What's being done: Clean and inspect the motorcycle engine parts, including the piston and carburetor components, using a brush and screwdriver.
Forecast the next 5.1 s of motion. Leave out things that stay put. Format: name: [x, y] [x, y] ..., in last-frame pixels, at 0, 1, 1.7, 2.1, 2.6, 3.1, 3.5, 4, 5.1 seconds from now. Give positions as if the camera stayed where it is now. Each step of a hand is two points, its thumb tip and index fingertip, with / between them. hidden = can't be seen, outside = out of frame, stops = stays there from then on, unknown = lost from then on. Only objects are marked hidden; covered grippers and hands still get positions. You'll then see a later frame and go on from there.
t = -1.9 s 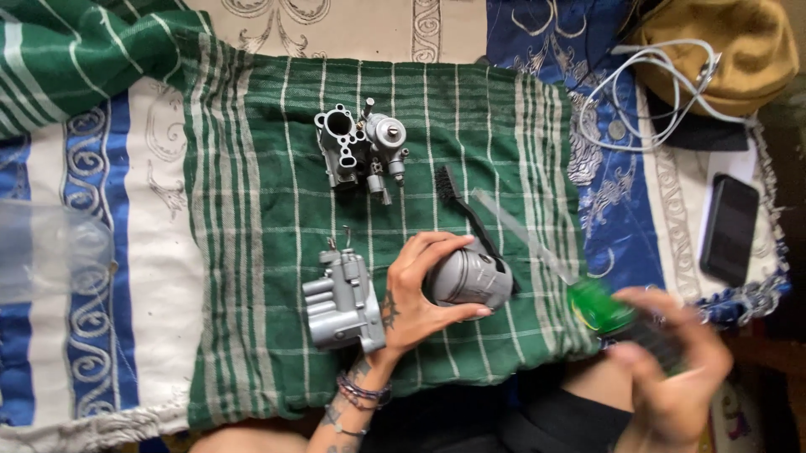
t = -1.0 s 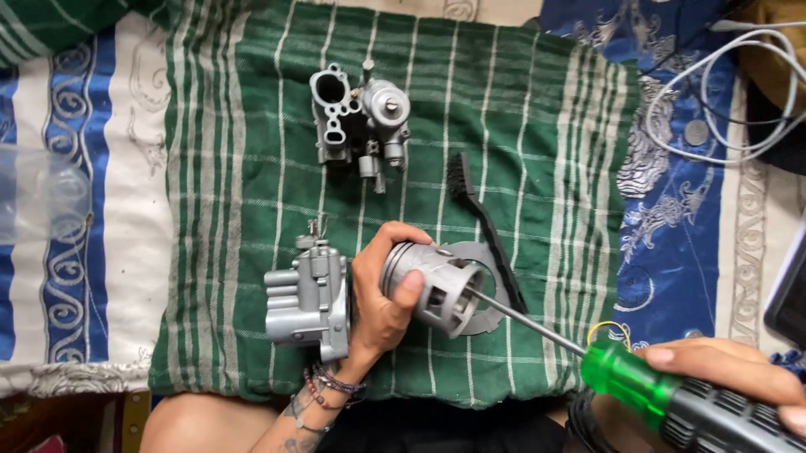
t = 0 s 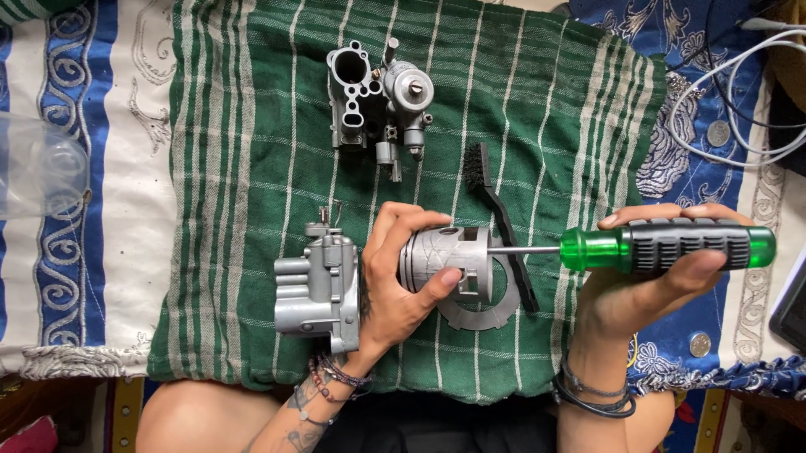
green and black screwdriver: [617, 249] [608, 229] [613, 229] [615, 229] [618, 235] [619, 236] [617, 230] [617, 230] [621, 235]
left hand: [454, 272]/[445, 223] [423, 252]/[434, 222] [423, 251]/[434, 224] [424, 251]/[434, 223] [423, 251]/[435, 224] [422, 251]/[435, 224] [422, 251]/[435, 224] [424, 252]/[436, 224] [440, 246]/[448, 226]
right hand: [706, 258]/[697, 214] [647, 222]/[621, 199] [650, 224]/[626, 202] [657, 223]/[630, 201] [666, 226]/[635, 205] [667, 225]/[633, 204] [664, 225]/[633, 202] [664, 226]/[632, 204] [675, 224]/[636, 201]

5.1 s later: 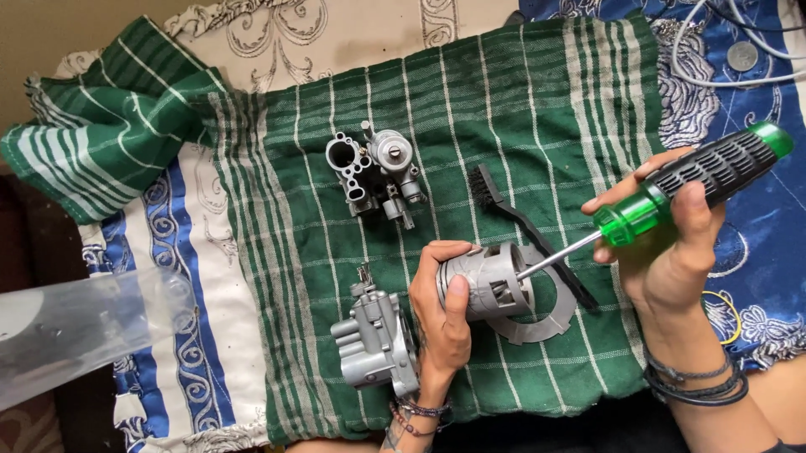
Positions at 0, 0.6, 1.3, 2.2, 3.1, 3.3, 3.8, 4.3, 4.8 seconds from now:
green and black screwdriver: [642, 210] [642, 208] [642, 212] [640, 209] [705, 168] [647, 180] [651, 183] [568, 200] [564, 193]
left hand: [457, 277]/[468, 252] [457, 275]/[470, 251] [459, 276]/[472, 253] [449, 273]/[472, 253] [439, 273]/[463, 251] stops
right hand: [690, 186]/[649, 170] [686, 184]/[645, 171] [683, 180]/[640, 174] [680, 183]/[640, 174] [717, 201]/[755, 149] [629, 227]/[674, 165] [678, 244]/[717, 186] [602, 243]/[607, 190] [547, 266]/[576, 259]

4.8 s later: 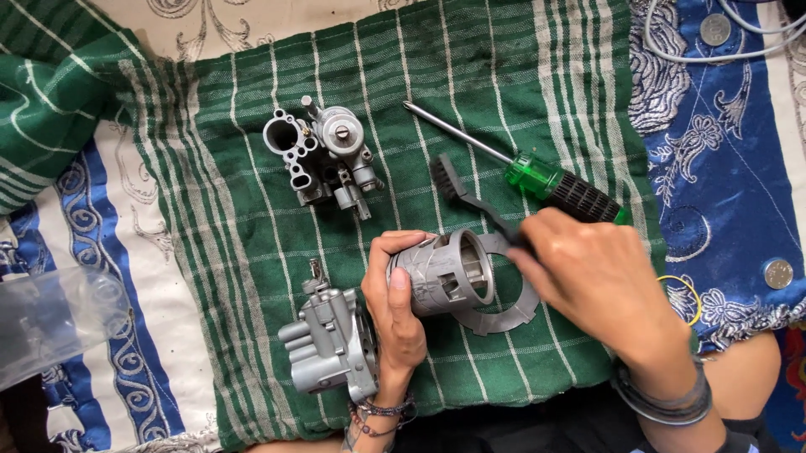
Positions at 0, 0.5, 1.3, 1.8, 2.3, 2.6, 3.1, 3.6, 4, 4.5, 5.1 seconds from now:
black cleaning brush: [495, 220] [563, 244] [523, 247] [556, 264] [560, 268] [558, 263] [528, 266] [566, 256] [542, 249] [551, 244] [538, 245]
left hand: [398, 272]/[423, 242] [395, 272]/[423, 245] [392, 274]/[422, 247] [395, 276]/[422, 246] [400, 267]/[428, 245] [408, 269]/[436, 246] stops
right hand: [513, 252]/[543, 245] [590, 244]/[630, 223] [509, 257]/[537, 232] [555, 262]/[600, 262] [556, 271]/[606, 264] [557, 268]/[600, 258] [524, 275]/[565, 262] [538, 275]/[578, 248] [521, 271]/[555, 235] [527, 274]/[556, 230] [516, 272]/[541, 234]

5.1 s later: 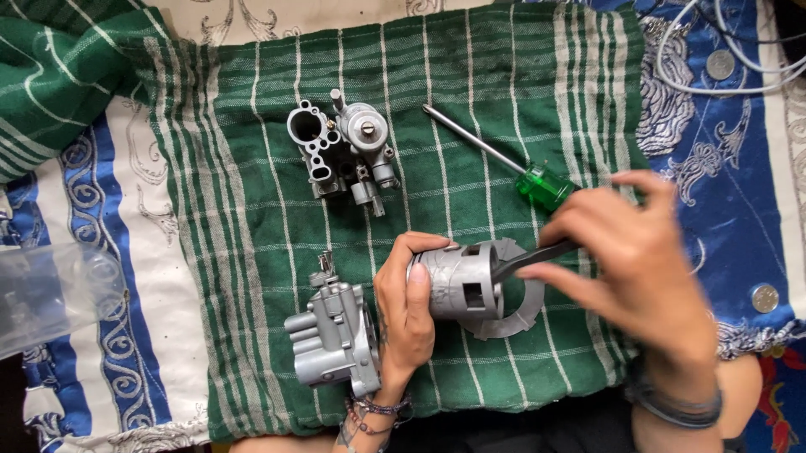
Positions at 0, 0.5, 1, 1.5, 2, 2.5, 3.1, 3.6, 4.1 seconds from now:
black cleaning brush: [549, 252] [583, 252] [534, 259] [554, 278] [562, 279] [538, 291] [565, 277] stops
left hand: [419, 265]/[447, 248] [419, 267]/[449, 251] [408, 270]/[440, 254] [407, 270]/[433, 248] [416, 273]/[443, 250] [418, 276]/[446, 257] [436, 288]/[440, 250] [448, 295]/[438, 255] [440, 283]/[442, 255]
right hand: [523, 278]/[549, 243] [555, 277]/[590, 246] [509, 284]/[539, 253] [524, 290]/[563, 278] [550, 289]/[590, 285] [540, 291]/[583, 298] [538, 291]/[575, 279] [544, 289]/[582, 281] [549, 288]/[591, 281]

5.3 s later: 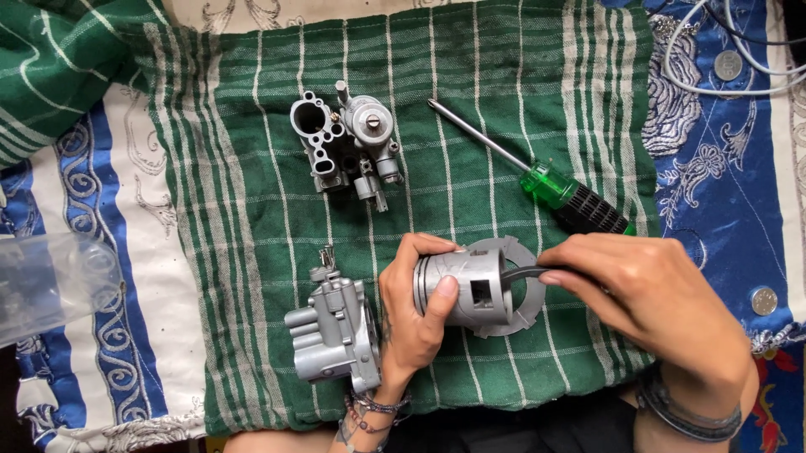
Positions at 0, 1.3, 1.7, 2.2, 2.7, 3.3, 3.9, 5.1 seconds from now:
black cleaning brush: [554, 271] [554, 288] [570, 288] [549, 291] [590, 283] [525, 290] [571, 291] [568, 290]
left hand: [450, 281]/[450, 253] [452, 283]/[452, 256] [458, 284]/[456, 255] [454, 281]/[452, 252] [454, 281]/[451, 253] [469, 288]/[460, 257] [466, 285]/[459, 257] [456, 279]/[459, 256]
right hand: [543, 281]/[538, 267] [555, 297]/[546, 288] [567, 294]/[559, 291] [544, 309]/[541, 295] [574, 296]/[564, 283] [535, 300]/[541, 300] [568, 302]/[563, 286] [563, 299]/[562, 273]

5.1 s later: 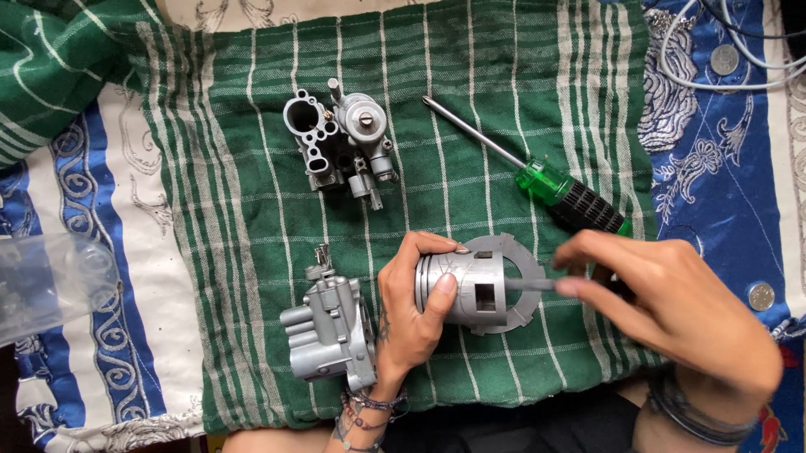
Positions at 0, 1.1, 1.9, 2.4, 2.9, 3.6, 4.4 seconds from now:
silver metal piston: [461, 288] [469, 296] [454, 267] [441, 242] [444, 229] stops
black cleaning brush: [564, 286] [585, 276] [620, 207] [604, 239] [601, 251] [613, 260] [626, 251]
left hand: [450, 275]/[454, 252] [455, 279]/[461, 260] [494, 292]/[453, 263] [480, 246]/[450, 206] [505, 325]/[490, 300] [491, 321]/[471, 270] [485, 330]/[470, 263]
right hand: [559, 294]/[558, 268] [579, 295]/[567, 277] [629, 223]/[621, 190] [587, 247]/[586, 218] [535, 311]/[577, 270] [517, 328]/[554, 303] [514, 316]/[557, 298]

